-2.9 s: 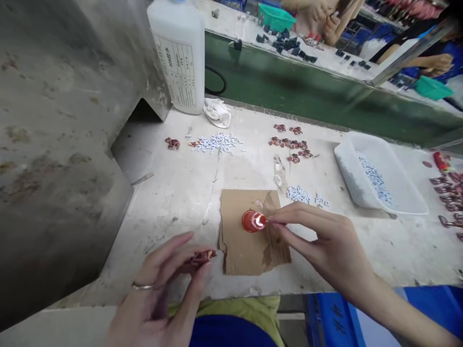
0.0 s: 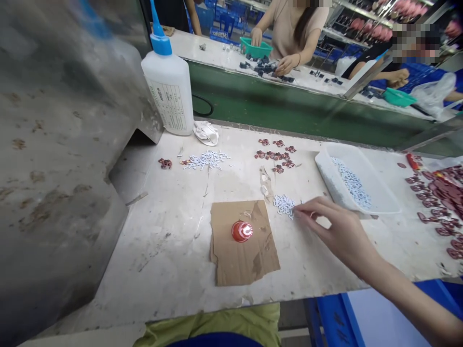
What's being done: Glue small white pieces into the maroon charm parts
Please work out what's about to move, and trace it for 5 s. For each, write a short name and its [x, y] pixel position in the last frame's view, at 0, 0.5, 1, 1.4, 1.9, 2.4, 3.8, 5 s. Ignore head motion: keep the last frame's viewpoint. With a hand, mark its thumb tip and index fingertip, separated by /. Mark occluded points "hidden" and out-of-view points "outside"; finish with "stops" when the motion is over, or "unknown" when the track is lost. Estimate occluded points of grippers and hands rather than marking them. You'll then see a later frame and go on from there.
maroon charm part: hidden hidden hidden [206, 281] [213, 280] [234, 275] [253, 159] [252, 160]
small white piece: hidden hidden [287, 232] [253, 229] [254, 234] [240, 271] hidden hidden
right hand: [299, 211]/[295, 211] [298, 231]/[289, 229] [290, 232]/[288, 236] [262, 234]/[254, 234] [263, 238]/[256, 239] [247, 272]/[241, 277] [255, 155]/[255, 157] [291, 220]/[290, 221]

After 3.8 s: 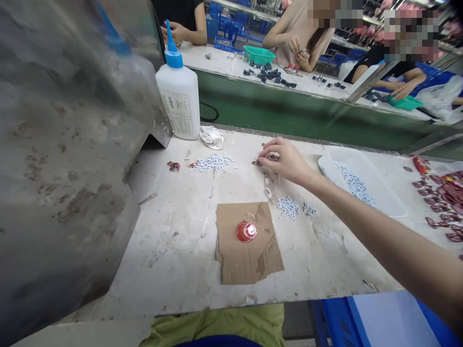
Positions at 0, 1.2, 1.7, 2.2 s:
small white piece: hidden [290, 220] [256, 230] [262, 240]
right hand: [259, 158]/[259, 161] [294, 222]/[293, 223] [266, 233]/[256, 234] [268, 241]/[264, 242]

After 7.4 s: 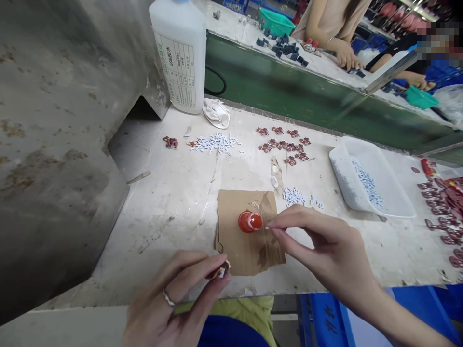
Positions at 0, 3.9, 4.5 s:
maroon charm part: [220, 270] [303, 156] [303, 156]

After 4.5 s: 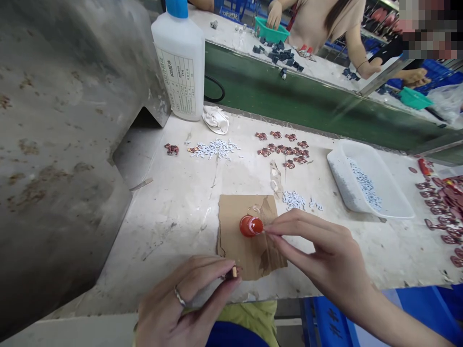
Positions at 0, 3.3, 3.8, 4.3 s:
maroon charm part: [231, 273] [269, 158] stops
small white piece: hidden hidden [262, 226] [262, 246]
right hand: [274, 238]/[265, 239] [302, 231]/[288, 233] [274, 228]/[265, 233] [273, 251]/[264, 254]

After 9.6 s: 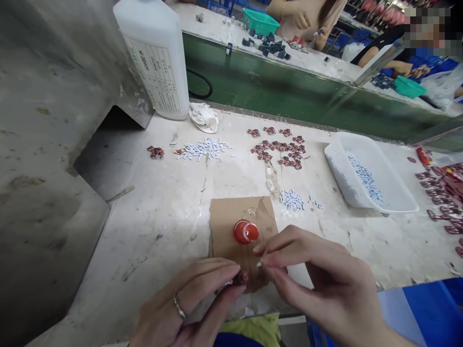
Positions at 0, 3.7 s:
left hand: [234, 283]/[239, 275] [226, 316]/[229, 303]
right hand: [267, 266]/[263, 273] [243, 316]/[237, 327]

